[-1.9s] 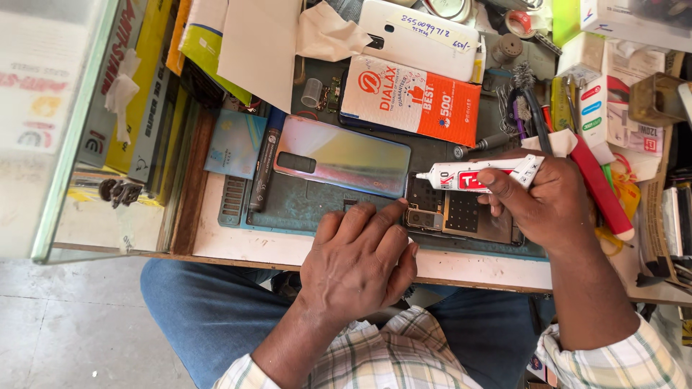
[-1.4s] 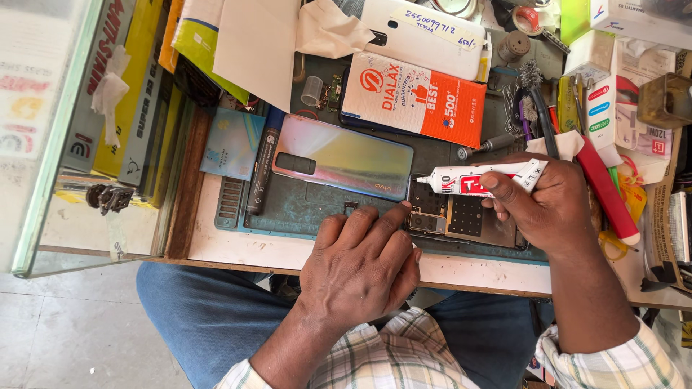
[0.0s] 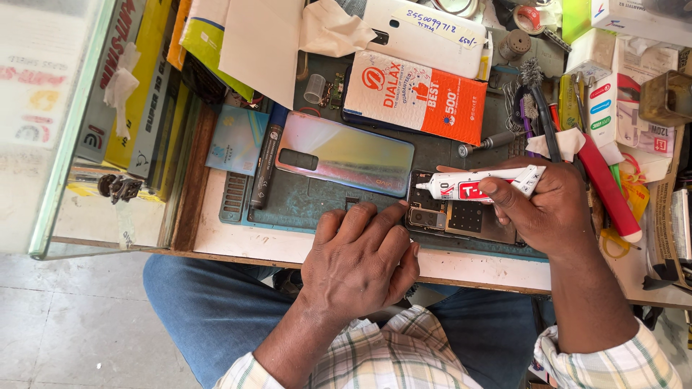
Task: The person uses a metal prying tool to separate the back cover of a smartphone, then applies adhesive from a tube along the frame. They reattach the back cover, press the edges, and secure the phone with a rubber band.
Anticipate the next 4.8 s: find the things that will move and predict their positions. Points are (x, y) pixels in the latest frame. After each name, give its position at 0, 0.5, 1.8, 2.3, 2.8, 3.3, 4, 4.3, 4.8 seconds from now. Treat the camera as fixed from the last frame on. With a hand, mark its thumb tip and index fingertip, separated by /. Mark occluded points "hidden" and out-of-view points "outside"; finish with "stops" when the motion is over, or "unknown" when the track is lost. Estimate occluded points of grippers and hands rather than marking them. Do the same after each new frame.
white and red glue tube: (479, 185) (477, 186) (474, 197) (472, 199) (471, 202) (472, 209) (477, 217) (482, 218) (491, 221)
right hand: (488, 185)/(486, 186) (484, 186)/(481, 186) (483, 197)/(478, 190) (482, 200)/(478, 191) (483, 203)/(478, 196) (478, 208)/(476, 204) (482, 217)/(479, 206) (487, 218)/(484, 207) (496, 222)/(492, 212)

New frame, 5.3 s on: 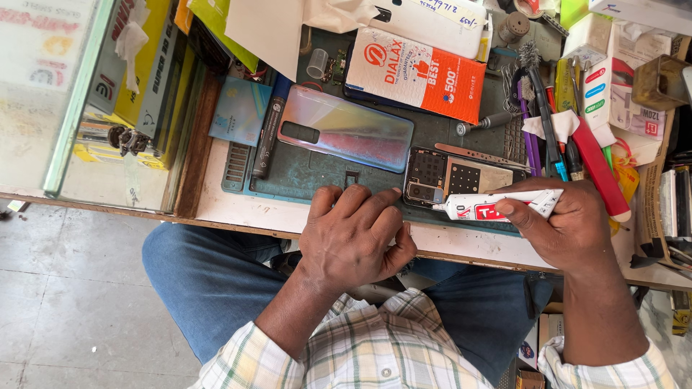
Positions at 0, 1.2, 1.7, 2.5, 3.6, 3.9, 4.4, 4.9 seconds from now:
white and red glue tube: (497, 206) (515, 215) (522, 216) (530, 218) (539, 227) (542, 229) (549, 234) (555, 237)
right hand: (503, 207)/(500, 200) (525, 217)/(521, 209) (531, 218)/(526, 211) (538, 219)/(535, 216) (548, 229)/(544, 225) (550, 231)/(547, 229) (556, 235)/(551, 233) (563, 239)/(560, 239)

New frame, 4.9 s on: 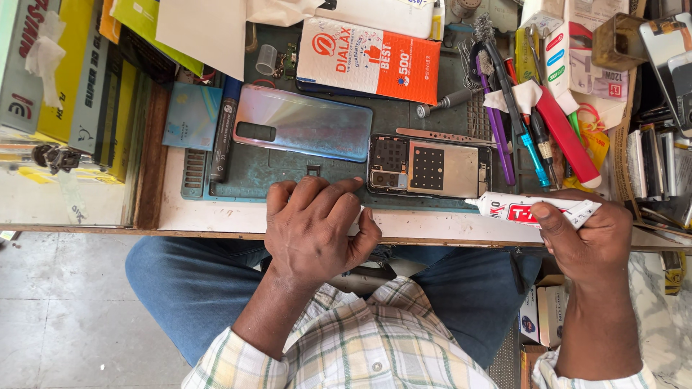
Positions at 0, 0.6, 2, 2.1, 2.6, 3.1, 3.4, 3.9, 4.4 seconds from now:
white and red glue tube: (532, 210) (540, 214) (556, 218) (557, 218) (560, 215) (562, 208) (562, 206) (560, 198) (559, 190)
right hand: (540, 210)/(538, 211) (546, 213)/(544, 214) (564, 215)/(561, 218) (565, 215)/(561, 218) (570, 213)/(565, 213) (573, 205)/(569, 208) (574, 202)/(569, 206) (573, 194)/(565, 197) (571, 186)/(562, 190)

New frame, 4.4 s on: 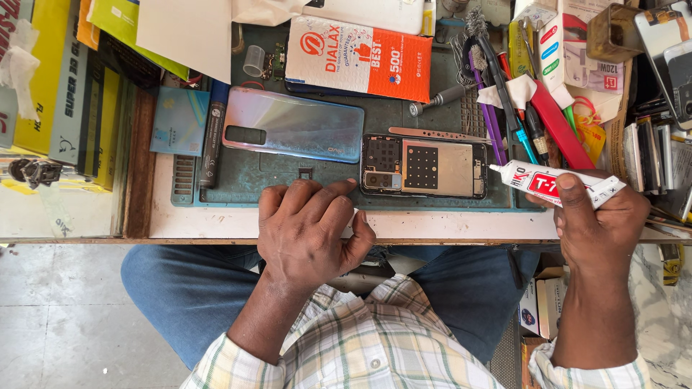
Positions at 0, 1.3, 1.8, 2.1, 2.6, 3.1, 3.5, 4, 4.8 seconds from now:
white and red glue tube: (555, 185) (558, 173) (553, 170) (546, 167) (466, 150) (434, 153) (435, 154) (438, 155) (442, 156)
left hand: (359, 207)/(343, 219) (361, 215)/(343, 223) (365, 231)/(350, 232) (356, 224)/(342, 224) stops
right hand: (568, 180)/(559, 184) (572, 166)/(554, 173) (566, 161)/(554, 170) (557, 156)/(545, 168) (470, 143)/(470, 143) (437, 147)/(438, 147) (438, 147)/(439, 153) (440, 147)/(440, 150) (446, 150)/(448, 153)

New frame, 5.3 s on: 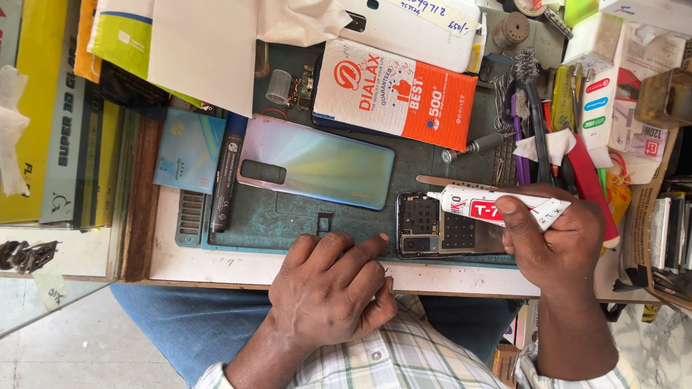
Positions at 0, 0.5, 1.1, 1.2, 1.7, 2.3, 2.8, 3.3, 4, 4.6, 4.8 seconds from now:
white and red glue tube: (496, 207) (492, 209) (505, 211) (509, 212) (521, 210) (531, 212) (541, 213) (552, 213) (566, 216) (576, 218) (580, 220)
right hand: (503, 203)/(504, 204) (500, 205)/(498, 207) (512, 205)/(512, 206) (515, 206)/(515, 206) (528, 206)/(526, 206) (539, 206)/(538, 207) (553, 208)/(549, 209) (563, 208)/(559, 209) (577, 210)/(570, 216) (590, 211)/(582, 217) (592, 213)/(584, 219)

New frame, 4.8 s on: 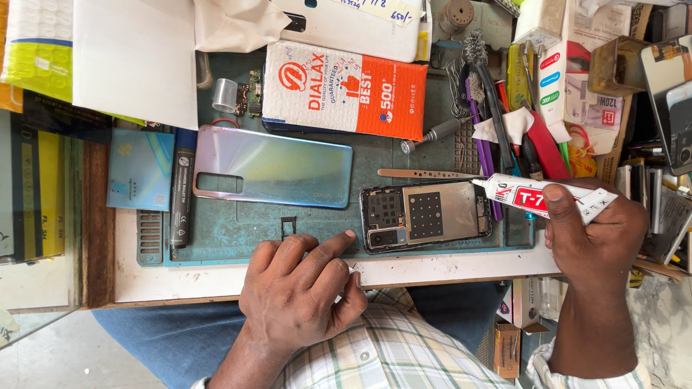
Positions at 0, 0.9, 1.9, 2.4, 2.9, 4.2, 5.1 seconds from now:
white and red glue tube: (542, 198) (552, 198) (557, 205) (560, 210) (589, 221) (443, 340) (444, 341)
small white tube cap: hidden hidden (350, 268) (349, 265) (352, 265) (361, 352) (364, 353)
left hand: (351, 269)/(335, 277) (350, 267)/(336, 275) (351, 264)/(335, 276) (349, 263)/(333, 276) (355, 264)/(343, 268) (369, 358)/(359, 351) (366, 360)/(364, 354)
right hand: (551, 190)/(546, 197) (562, 190)/(557, 198) (565, 197)/(559, 207) (569, 202)/(562, 211) (612, 234)/(586, 225) (451, 353)/(437, 325) (450, 350)/(439, 327)

